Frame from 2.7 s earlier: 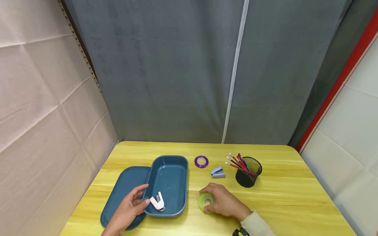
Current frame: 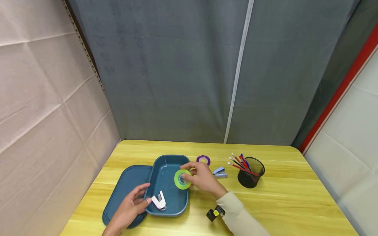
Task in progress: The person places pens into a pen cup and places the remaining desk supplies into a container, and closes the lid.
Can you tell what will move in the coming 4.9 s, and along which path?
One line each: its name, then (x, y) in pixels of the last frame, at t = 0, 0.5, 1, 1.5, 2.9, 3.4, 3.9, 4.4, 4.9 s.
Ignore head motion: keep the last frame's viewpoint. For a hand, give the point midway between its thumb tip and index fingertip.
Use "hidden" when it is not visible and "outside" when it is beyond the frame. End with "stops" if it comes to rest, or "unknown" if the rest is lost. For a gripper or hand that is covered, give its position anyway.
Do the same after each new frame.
green tape roll: (182, 179) (173, 181) (172, 182) (178, 196) stops
right hand: (180, 175) (170, 176) (168, 177) (169, 176) (201, 170) (212, 171) (215, 172) (217, 174) (217, 176)

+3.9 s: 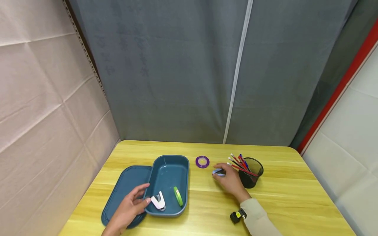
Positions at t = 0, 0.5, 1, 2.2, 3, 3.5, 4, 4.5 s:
small light blue stapler: (219, 172) (219, 174) (218, 175) (200, 173) (183, 174) (172, 179) (165, 182) (167, 180)
right hand: (214, 172) (216, 174) (216, 176) (198, 174) (180, 176) (168, 181) (161, 183) (162, 179)

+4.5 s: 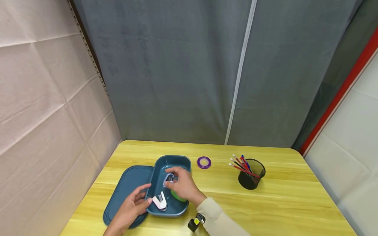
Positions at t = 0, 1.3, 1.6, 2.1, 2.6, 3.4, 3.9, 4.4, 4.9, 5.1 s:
small light blue stapler: (169, 180) (168, 191) stops
right hand: (164, 179) (178, 171) (181, 170) (191, 168) (201, 164) (205, 162) (204, 163) (204, 164) stops

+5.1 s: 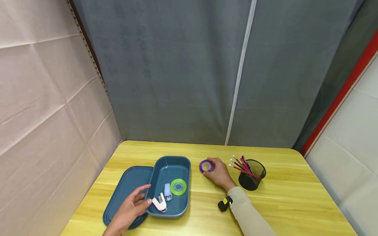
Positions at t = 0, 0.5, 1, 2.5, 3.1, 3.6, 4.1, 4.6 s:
purple tape roll: (207, 167) (209, 167) (208, 167) (187, 164) (179, 167) (176, 171) (174, 178) (174, 178)
right hand: (205, 167) (208, 167) (208, 166) (186, 164) (177, 167) stops

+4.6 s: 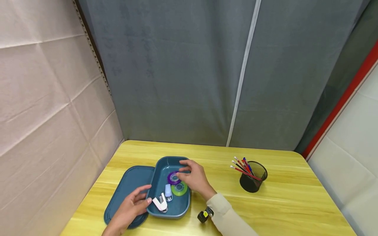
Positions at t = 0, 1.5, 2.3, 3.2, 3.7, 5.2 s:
teal container lid: (129, 196) (130, 197) (130, 197) (128, 193) (130, 191) (147, 181)
left hand: (149, 194) (118, 188) (114, 189) (111, 184) (114, 182) (145, 171)
right hand: (177, 169) (186, 181) (187, 183) (187, 183) (186, 183) (184, 172)

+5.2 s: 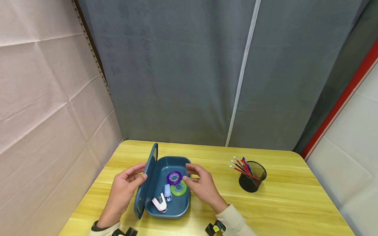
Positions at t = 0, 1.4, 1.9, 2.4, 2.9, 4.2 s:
teal container lid: (146, 181) (163, 180) (164, 181) (165, 182) (165, 182) (169, 186)
left hand: (144, 171) (174, 176) (175, 177) (165, 175) (146, 181) (150, 184)
right hand: (184, 172) (173, 173) (174, 174) (176, 174) (182, 176) (188, 182)

